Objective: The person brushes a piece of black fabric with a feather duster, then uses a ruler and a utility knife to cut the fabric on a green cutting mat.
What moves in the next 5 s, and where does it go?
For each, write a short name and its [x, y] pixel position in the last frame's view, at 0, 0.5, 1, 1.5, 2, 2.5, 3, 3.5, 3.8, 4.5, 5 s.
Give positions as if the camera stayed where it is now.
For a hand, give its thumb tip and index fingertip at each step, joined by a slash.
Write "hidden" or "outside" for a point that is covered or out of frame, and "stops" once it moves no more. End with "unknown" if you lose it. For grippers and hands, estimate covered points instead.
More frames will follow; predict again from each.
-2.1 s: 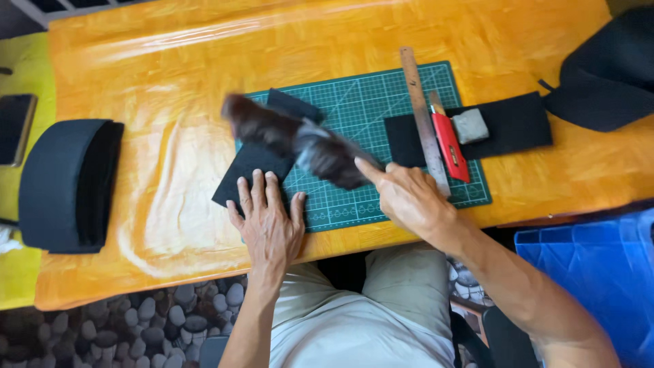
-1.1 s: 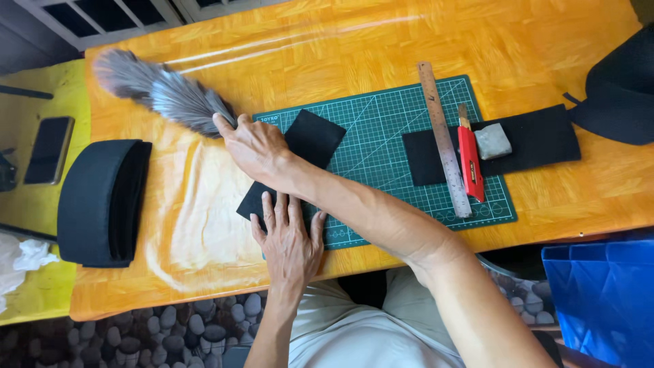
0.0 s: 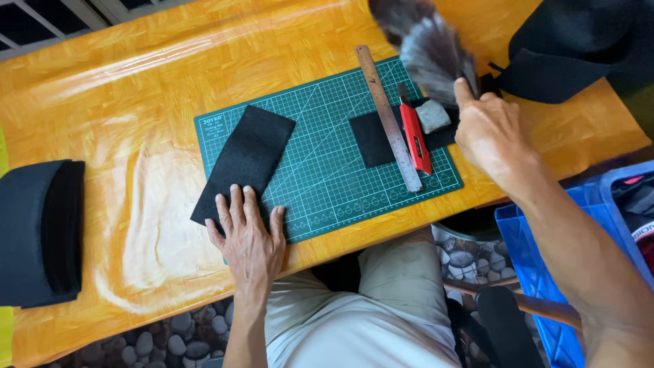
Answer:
feather duster with blue handle: [437, 59] [347, 69] [282, 139] [305, 65] [314, 91] [274, 171] [327, 113] [303, 64] [297, 71] [302, 81] [302, 81]
black fabric piece with curved edge: [246, 166] [246, 164] [237, 177] [249, 164] [250, 163] [214, 184] [224, 180] [233, 179] [251, 179] [254, 172] [262, 171]
left hand: [279, 210]/[248, 190] [277, 209]/[249, 187] [276, 207]/[250, 187] [280, 205]/[260, 185] [273, 199]/[264, 179] [262, 194]/[245, 182] [261, 193]/[242, 178] [272, 195]/[253, 184] [289, 202]/[267, 193] [284, 200]/[263, 183] [283, 197]/[245, 171]
right hand: [473, 120]/[461, 80] [401, 142]/[382, 101] [366, 169]/[326, 144] [351, 135]/[336, 97] [354, 153]/[338, 123] [348, 206]/[322, 183] [361, 188]/[342, 154] [332, 132]/[321, 96] [312, 147]/[313, 115] [291, 197]/[296, 178] [294, 198]/[299, 169]

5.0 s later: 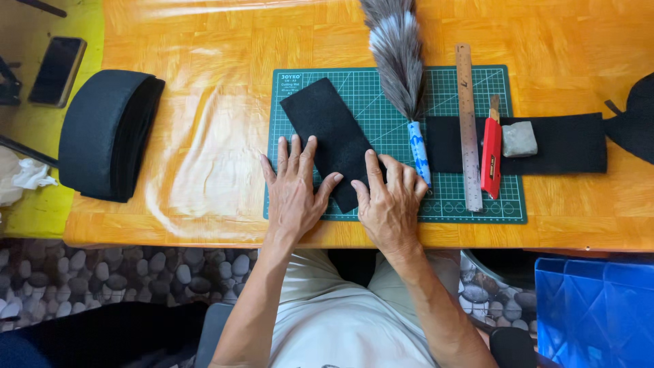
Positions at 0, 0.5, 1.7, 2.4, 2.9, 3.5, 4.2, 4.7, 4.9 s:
black fabric piece with curved edge: [331, 143] [339, 145] [309, 163] [85, 133] [104, 135] [108, 136] [111, 134] [112, 126] [112, 126]
left hand: [342, 175]/[313, 138] [337, 173]/[317, 127] [286, 220]/[274, 183] [37, 190]/[3, 187] [58, 180]/[36, 178] [79, 182]/[59, 178] [77, 178]/[58, 176] [51, 184]/[4, 194] [94, 166]/[54, 161]
right hand: [353, 180]/[368, 152] [353, 185]/[367, 154] [333, 135]/[345, 99] [118, 74]/[109, 48] [125, 78]/[113, 62] [126, 83]/[117, 76] [132, 76]/[121, 73] [171, 73]/[164, 45] [244, 98]/[243, 69]

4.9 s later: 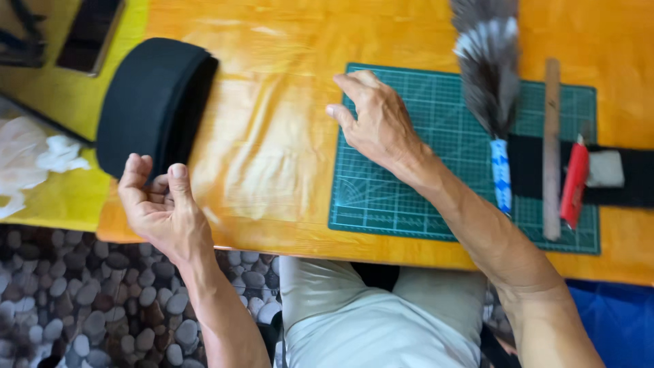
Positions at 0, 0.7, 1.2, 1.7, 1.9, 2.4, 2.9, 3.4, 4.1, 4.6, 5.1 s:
feather duster with blue handle: [488, 70] [534, 95] [522, 119] [477, 146] [535, 68] [471, 29] [509, 54] stops
rectangular black fabric strip: [593, 176] [593, 176] [593, 176] [593, 176] [593, 176] [593, 176] [593, 176] [558, 171] [561, 173] [483, 198] [432, 198]
metal ruler: [552, 149] [552, 149] [552, 149] [552, 149] [552, 149] [552, 149] [552, 149] [553, 158] [551, 142] [569, 140] [575, 161]
red utility knife: [574, 179] [574, 179] [574, 179] [574, 179] [574, 179] [574, 179] [574, 179] [568, 172] [568, 160] [569, 137] [571, 147]
gray stone block: [605, 169] [605, 169] [605, 169] [605, 169] [605, 169] [605, 169] [605, 169] [602, 171] [589, 157] [585, 120] [590, 127]
left hand: [176, 165]/[138, 158] [516, 191]/[508, 165] [504, 206]/[504, 178] [421, 203]/[403, 172] [433, 210]/[412, 171] [434, 211]/[420, 177] [540, 186]/[529, 139] [528, 195]/[526, 148] [544, 185]/[535, 159] [476, 201]/[465, 170] [410, 202]/[389, 169]
right hand: [332, 108]/[335, 77] [507, 208]/[539, 183] [517, 218]/[535, 181] [505, 234]/[506, 196] [535, 163]/[550, 128] [520, 89]/[532, 61] [574, 194]/outside [563, 207]/[603, 185] [570, 181]/[596, 160] [573, 151]/[589, 136] [443, 231]/[457, 192]

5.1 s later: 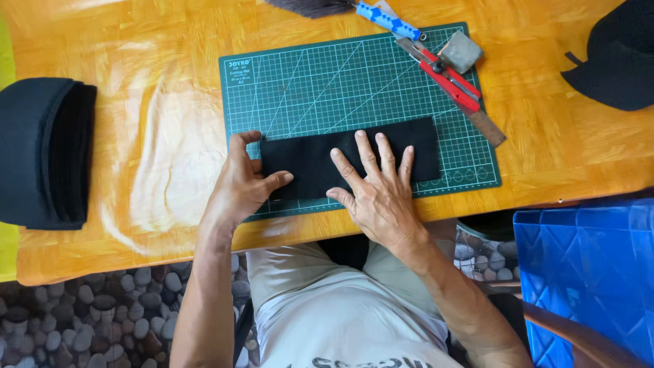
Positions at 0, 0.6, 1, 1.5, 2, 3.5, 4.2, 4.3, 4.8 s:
rectangular black fabric strip: [349, 158] [334, 163] [325, 159] [318, 158] [314, 156] [318, 161] [315, 159] [309, 157] [313, 162]
left hand: [289, 173]/[262, 143] [281, 189]/[284, 166] [306, 175]/[279, 148] [296, 174]/[269, 146] [293, 175]/[264, 148] [295, 181]/[266, 155] [295, 180]/[264, 154] stops
right hand: [328, 194]/[331, 152] [327, 194]/[348, 141] [319, 192]/[340, 138] [315, 189]/[333, 139] [316, 189]/[332, 141] [354, 178]/[372, 133] [356, 178]/[373, 134] [339, 184]/[349, 138] [331, 192]/[337, 148]

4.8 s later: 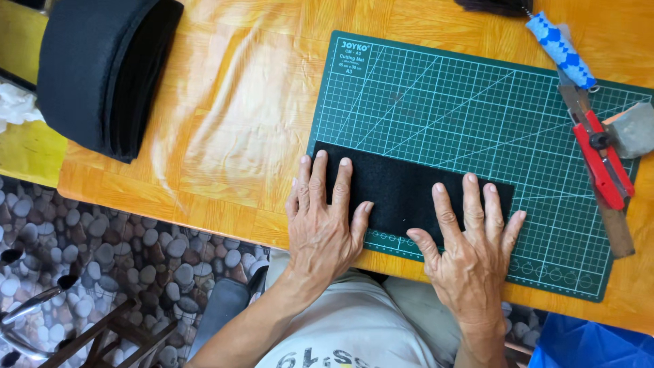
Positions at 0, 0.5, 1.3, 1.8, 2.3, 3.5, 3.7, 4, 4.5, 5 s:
left hand: [370, 203]/[347, 161] [371, 202]/[348, 161] [372, 200]/[349, 160] [373, 200]/[349, 160] [374, 200]/[350, 160] [333, 192]/[333, 163] [326, 191]/[331, 166] [316, 184]/[324, 169] [321, 191]/[321, 170] [321, 191]/[321, 171]
right hand: [410, 232]/[436, 187] [417, 229]/[435, 188] [377, 215]/[389, 172] [377, 217]/[391, 172] [416, 233]/[452, 185] [417, 234]/[449, 187] [419, 236]/[451, 190] stops

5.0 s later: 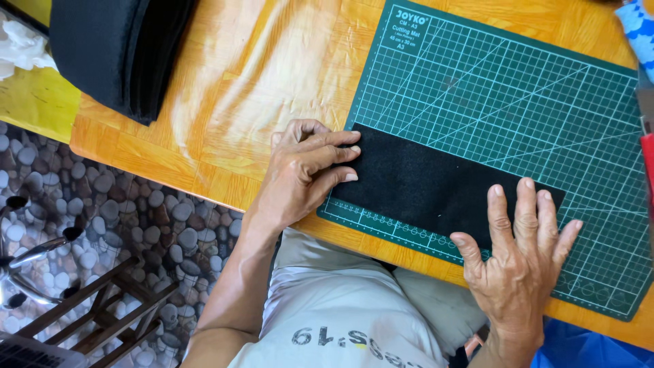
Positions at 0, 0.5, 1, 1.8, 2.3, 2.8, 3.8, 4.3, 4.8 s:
right hand: [454, 235]/[494, 189] [453, 234]/[492, 189] [454, 233]/[492, 190] [455, 233]/[494, 189] [420, 232]/[464, 164] [366, 193]/[394, 138] [480, 213]/[527, 181] [495, 213]/[538, 187] [494, 211]/[538, 186]

